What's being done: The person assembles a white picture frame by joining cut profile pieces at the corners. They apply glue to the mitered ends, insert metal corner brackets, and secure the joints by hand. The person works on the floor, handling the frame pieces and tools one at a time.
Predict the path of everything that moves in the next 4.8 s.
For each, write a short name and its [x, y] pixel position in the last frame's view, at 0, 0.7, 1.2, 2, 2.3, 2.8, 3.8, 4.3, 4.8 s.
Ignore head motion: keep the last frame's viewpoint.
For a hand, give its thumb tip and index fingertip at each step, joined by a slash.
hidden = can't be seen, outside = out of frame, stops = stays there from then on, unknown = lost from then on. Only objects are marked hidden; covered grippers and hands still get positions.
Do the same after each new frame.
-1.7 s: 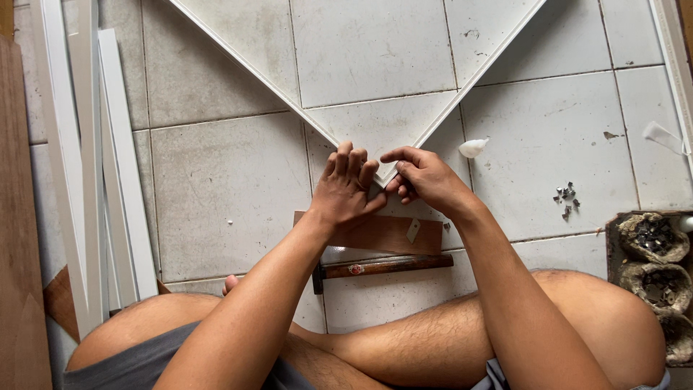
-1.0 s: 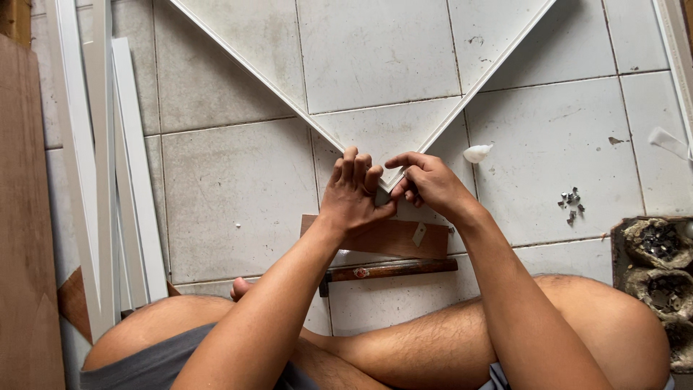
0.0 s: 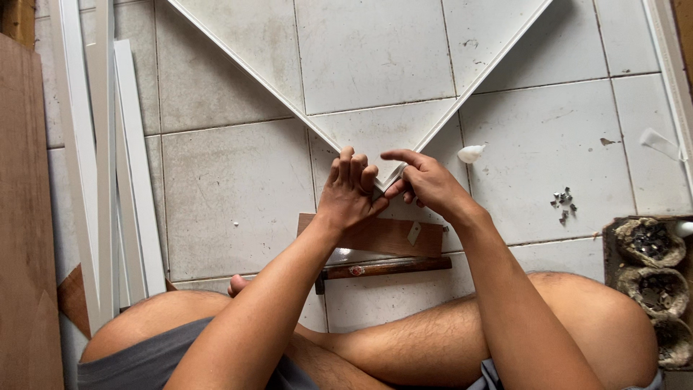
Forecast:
small white glue bottle: [470, 154] [466, 149] [406, 160] [401, 171] [401, 171] [402, 172] [403, 172] [417, 154] [487, 156]
right hand: [408, 176]/[384, 158] [459, 154]/[465, 146] [409, 166]/[400, 155] [409, 170]/[396, 167] [411, 170]/[396, 168] [410, 171]/[395, 172] [409, 171]/[397, 171] [416, 162]/[408, 154] [477, 169]/[475, 155]

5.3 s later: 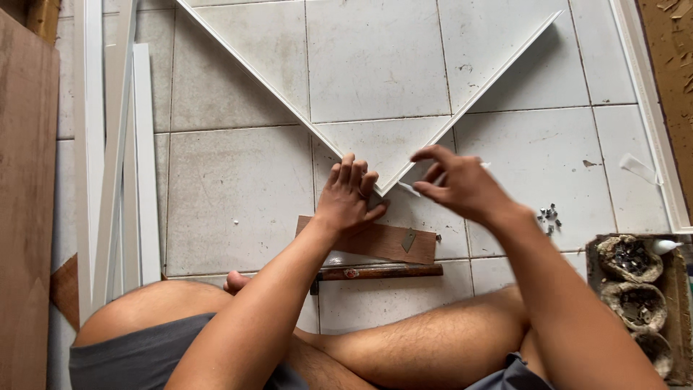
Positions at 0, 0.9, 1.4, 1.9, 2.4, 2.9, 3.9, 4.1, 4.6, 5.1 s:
L-shaped white frame half: [303, 120] [303, 120] [301, 114] [261, 131] [268, 134] [284, 93] [280, 88] [282, 91] [287, 102] [298, 112]
small white glue bottle: [482, 167] [482, 167] [482, 167] [482, 167] [482, 167] [482, 167] [482, 167] [482, 167] [459, 159] [384, 208]
left hand: [387, 206]/[369, 182] [368, 192]/[373, 182] [378, 188]/[379, 175] [326, 169]/[301, 142] [319, 167]/[300, 160] [319, 134]/[310, 103] [318, 132]/[311, 98] [320, 137]/[314, 102] [321, 142]/[316, 107] [325, 146]/[321, 113]
right hand: [415, 188]/[415, 160] [397, 182]/[388, 170] [431, 156]/[433, 159] [395, 188]/[392, 200] [387, 201]/[383, 209] [380, 220]/[391, 202] [372, 232]/[369, 208] [485, 179]/[490, 156] [440, 161]/[445, 158] [378, 214]/[380, 212]

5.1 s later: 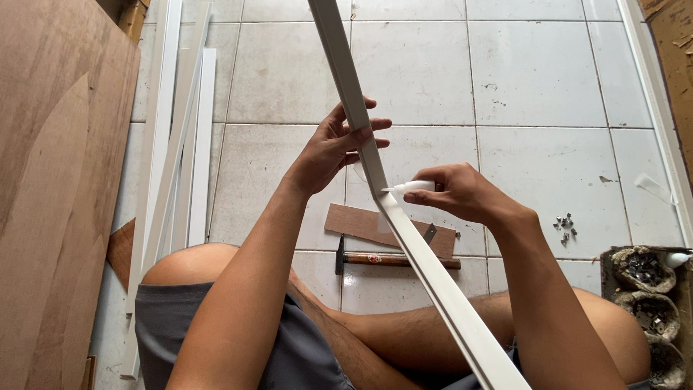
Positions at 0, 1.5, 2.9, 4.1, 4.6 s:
L-shaped white frame half: [353, 102] [356, 105] [351, 97] [337, 84] [337, 92]
small white glue bottle: [417, 188] [414, 186] [485, 173] stops
left hand: [373, 131]/[371, 105] [374, 134]/[374, 109] [372, 131]/[370, 104] [363, 120]/[358, 93] [362, 119]/[352, 103]
right hand: [410, 196]/[411, 197] [404, 194]/[414, 197] [474, 172]/[484, 165] [416, 203]/[430, 208] [424, 190]/[425, 176]

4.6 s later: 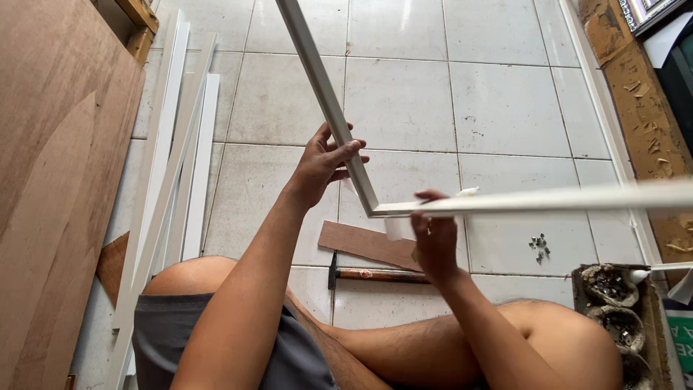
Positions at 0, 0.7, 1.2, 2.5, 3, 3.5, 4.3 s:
L-shaped white frame half: [336, 119] [311, 136] [314, 139] [318, 137] [322, 123] stops
long white frame strip: [174, 170] [174, 170] [174, 170] [174, 170] [174, 170] [174, 170] [184, 201]
left hand: [359, 143]/[350, 129] [364, 152]/[342, 154] [361, 147]/[343, 158] [350, 218]/[363, 178] [290, 176]/[290, 150] [219, 288]/[212, 263] [183, 252]/[163, 250]
right hand: [414, 208]/[415, 196] [432, 172]/[416, 177] [429, 205]/[411, 207] [419, 209]/[415, 192] [296, 242]/[294, 237] [213, 257]/[194, 232] [188, 230]/[204, 225]

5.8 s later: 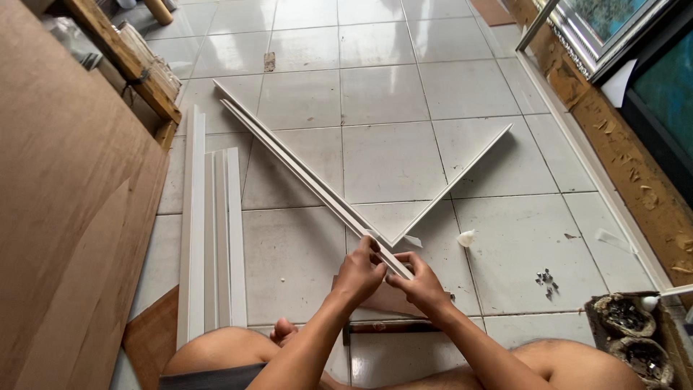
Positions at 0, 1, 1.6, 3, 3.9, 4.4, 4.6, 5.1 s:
long white frame strip: [306, 179] [305, 165] stops
left hand: [383, 263]/[378, 248] [403, 259]/[398, 261] [404, 262]/[400, 247] [390, 246]/[387, 244] [404, 257]/[405, 253] [402, 253]/[402, 249] [393, 243]/[394, 241] [398, 249]/[389, 239]
right hand: [390, 278]/[391, 260] [404, 232]/[389, 234] [402, 236]/[385, 238] [396, 240]/[393, 241] stops

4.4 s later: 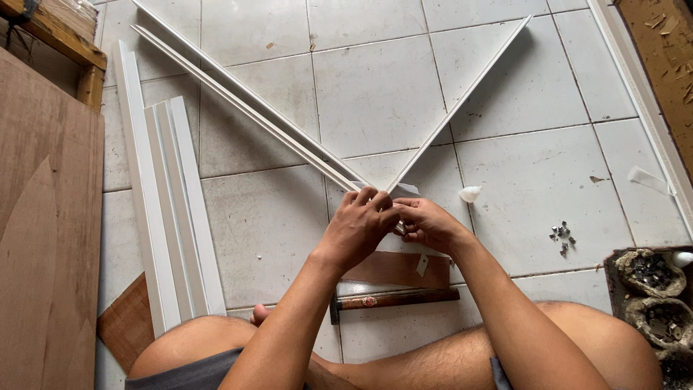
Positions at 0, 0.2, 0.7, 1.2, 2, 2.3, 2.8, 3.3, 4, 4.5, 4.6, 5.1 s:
short white frame strip: [196, 203] [196, 203] [196, 203] [196, 203] [196, 203] [196, 203] [189, 202] [205, 190] [330, 93] [302, 197] [277, 173] [285, 99]
left hand: [391, 225]/[391, 220] [380, 214]/[381, 211] [386, 222]/[374, 210] [352, 212]/[347, 210] [277, 194]/[281, 194] [168, 270]/[182, 269] [208, 334]/[172, 320] [160, 319]/[151, 305] [327, 220]/[325, 200] [239, 211]/[253, 203] [235, 190]/[219, 170] [333, 177]/[331, 166]
right hand: [388, 207]/[381, 207] [389, 204]/[382, 207] [388, 207]/[378, 205] [375, 224]/[378, 212] [358, 234]/[354, 223] [210, 305]/[216, 303] [221, 299]/[199, 273] [215, 289]/[220, 259] [375, 254]/[374, 236] [446, 189]/[451, 168] [417, 196]/[429, 194] [356, 226]/[336, 212]

